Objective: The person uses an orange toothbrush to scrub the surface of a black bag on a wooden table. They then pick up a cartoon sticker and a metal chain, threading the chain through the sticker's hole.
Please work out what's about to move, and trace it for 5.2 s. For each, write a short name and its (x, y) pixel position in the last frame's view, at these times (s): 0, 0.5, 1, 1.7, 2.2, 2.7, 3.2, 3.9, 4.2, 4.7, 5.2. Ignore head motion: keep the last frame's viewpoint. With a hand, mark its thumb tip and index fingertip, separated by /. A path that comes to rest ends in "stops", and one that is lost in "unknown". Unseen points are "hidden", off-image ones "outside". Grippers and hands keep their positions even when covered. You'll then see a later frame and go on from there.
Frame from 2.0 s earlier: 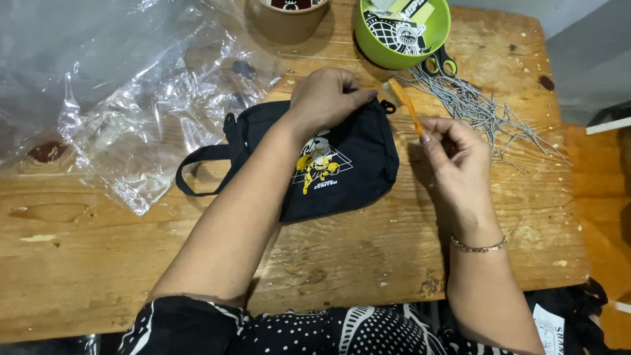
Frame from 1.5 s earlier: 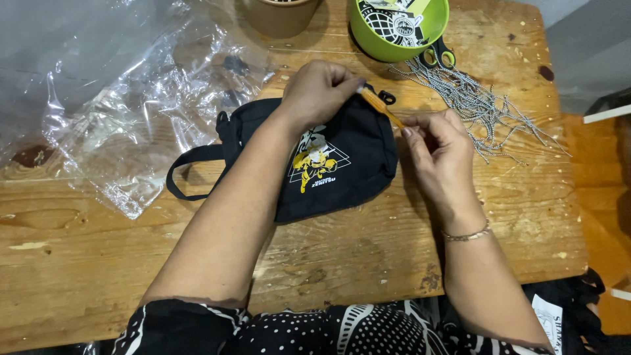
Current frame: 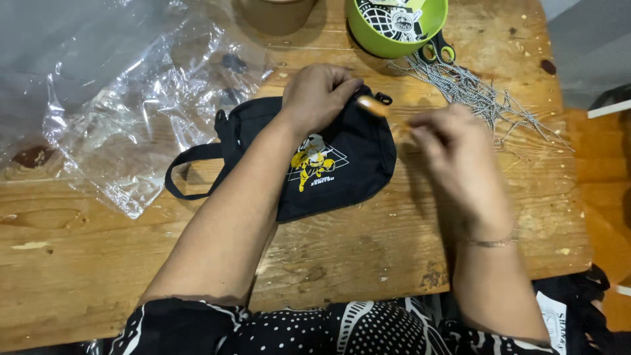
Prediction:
orange toothbrush: (402, 124) (428, 143) (388, 119) (395, 115) (419, 139) (414, 136) (413, 133) (400, 113) (289, 135) (365, 121) (430, 114)
black printed bag: (314, 158) (316, 156) (318, 151) (315, 147) (314, 145) (313, 143) (313, 141) (316, 165) (316, 166) (318, 164) (323, 167)
left hand: (360, 79)/(349, 100) (359, 109)/(367, 104) (387, 178)/(368, 92) (389, 181)/(365, 87) (385, 182)/(365, 84) (384, 180)/(365, 82) (384, 180)/(364, 81) (406, 162)/(380, 102) (357, 167)/(359, 150) (365, 169)/(318, 120) (359, 175)/(320, 129)
right hand: (415, 131)/(408, 125) (443, 170)/(431, 132) (400, 160)/(388, 118) (423, 151)/(405, 116) (432, 165)/(420, 138) (437, 158)/(418, 134) (435, 158)/(417, 128) (419, 128)/(399, 99) (313, 141)/(291, 132) (396, 141)/(372, 123) (441, 129)/(428, 112)

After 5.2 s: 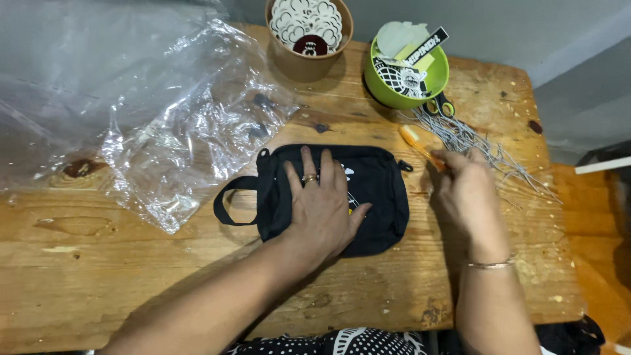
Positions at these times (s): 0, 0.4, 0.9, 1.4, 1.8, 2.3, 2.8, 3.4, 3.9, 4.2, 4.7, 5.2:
left hand: (368, 210)/(334, 165) (347, 178)/(324, 150) (345, 185)/(326, 142) (341, 180)/(325, 140) (287, 157)/(277, 155) (275, 156)/(284, 151) (274, 164)/(273, 164) (274, 152)/(275, 155) (273, 158)/(275, 152) (262, 167)/(275, 146) (263, 167)/(279, 146) (268, 162)/(282, 132)
right hand: (443, 174)/(431, 158) (434, 152)/(440, 131) (335, 193)/(353, 147) (343, 187)/(355, 147) (361, 176)/(361, 152) (362, 176)/(362, 150) (363, 175)/(367, 145) (363, 175)/(366, 146) (363, 175)/(366, 148) (362, 175)/(365, 149) (361, 175)/(364, 148) (310, 173)/(311, 155)

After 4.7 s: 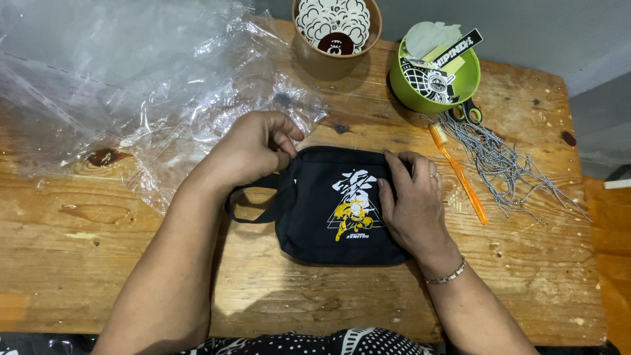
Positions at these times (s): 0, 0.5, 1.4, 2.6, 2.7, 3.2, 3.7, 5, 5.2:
black printed bag: (352, 205) (355, 208) (357, 217) (363, 215) stops
left hand: (282, 166)/(299, 146) (287, 161)/(303, 131) (289, 183)/(279, 112) (313, 175)/(312, 160) (317, 171)/(313, 162) (312, 160)/(306, 163) (320, 158)/(310, 150) (332, 145)/(330, 136) (312, 118)/(314, 115)
right hand: (381, 180)/(386, 153) (330, 176)/(332, 157) (297, 165)/(304, 168) (324, 147)/(324, 151) (324, 146)/(322, 150) (327, 191)/(332, 155) (319, 200)/(328, 161) (333, 193)/(330, 155) (371, 76)/(366, 69)

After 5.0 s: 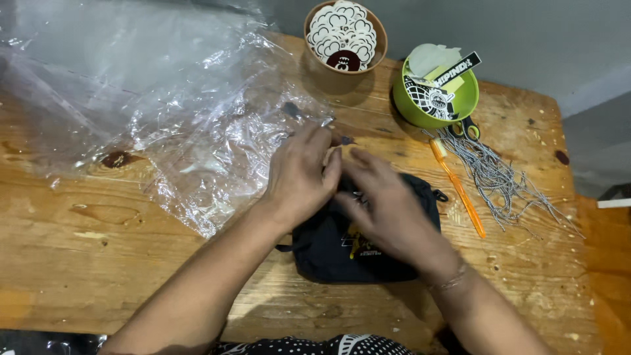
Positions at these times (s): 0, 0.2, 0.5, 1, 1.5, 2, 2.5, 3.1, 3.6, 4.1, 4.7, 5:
cartoon skull and crossbones sticker: (343, 61) (343, 61) (343, 61) (348, 56) (357, 24) (372, 106) (358, 201) (354, 197) (355, 192) (355, 192) (364, 191) (364, 181)
metal ball chain: hidden hidden hidden hidden hidden hidden hidden hidden hidden (489, 151) (413, 183) (386, 172)
left hand: (339, 155)/(337, 147) (322, 129)/(324, 126) (324, 118)/(326, 121) (331, 61)/(335, 62) (330, 45)/(315, 23) (348, 123)/(343, 107) (359, 184)/(360, 175) (364, 180)/(362, 170) (361, 170)/(357, 169) (361, 171)/(357, 169) (363, 170)/(364, 170) (357, 166)/(359, 162)
right hand: (339, 201)/(337, 164) (378, 92)/(374, 85) (349, 55)/(360, 40) (355, 47)/(363, 40) (382, 18)/(389, 18) (399, 121)/(404, 108) (373, 212)/(376, 205) (479, 159)/(481, 154) (488, 157)/(489, 151) (492, 151)/(501, 155) (425, 181)/(420, 189) (395, 171)/(389, 173)

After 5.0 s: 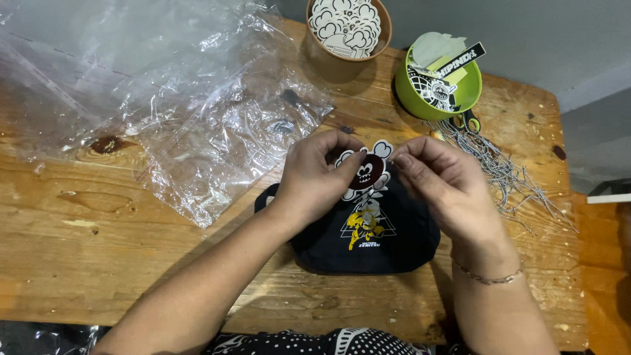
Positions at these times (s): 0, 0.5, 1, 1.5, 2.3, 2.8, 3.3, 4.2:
cartoon skull and crossbones sticker: (366, 171) (361, 167) (360, 165) (360, 168) (374, 186) (375, 184) (372, 182) (365, 187)
metal ball chain: (390, 161) (369, 153) (365, 155) (365, 155) (376, 155) (378, 154) (376, 149) (357, 151)
left hand: (359, 155)/(362, 151) (358, 153)/(364, 144) (358, 163)/(366, 142) (359, 164)/(362, 138) (372, 160)/(374, 159) (376, 158)/(377, 159) (375, 156)/(377, 158) (342, 142)/(352, 145)
right hand: (400, 160)/(394, 162) (377, 148)/(376, 153) (371, 154)/(371, 158) (365, 150)/(366, 147) (378, 159)/(379, 154) (378, 157)/(378, 153) (378, 153)/(377, 148) (372, 160)/(370, 153)

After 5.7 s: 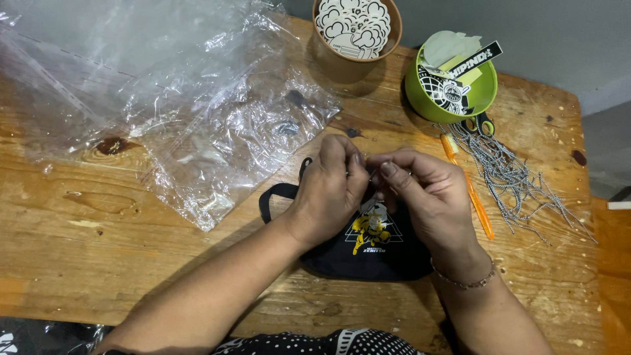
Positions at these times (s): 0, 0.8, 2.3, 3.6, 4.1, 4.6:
black printed bag: (372, 225) (372, 225) (369, 220) (376, 217) (384, 221) (386, 224)
cartoon skull and crossbones sticker: (373, 193) (374, 202) (393, 243) (358, 204) (359, 204) (362, 207)
metal ball chain: (371, 170) (368, 171) hidden (348, 173) (347, 164) (349, 167)
left hand: (356, 158)/(352, 157) (363, 168)/(358, 162) (336, 180)/(313, 169) (328, 153)/(323, 153) (340, 157)/(343, 157) (342, 167)/(344, 166)
right hand: (385, 167)/(374, 161) (368, 175)/(364, 169) (373, 230)/(395, 238) (350, 178)/(351, 177) (347, 167)/(347, 165) (351, 173)/(354, 167)

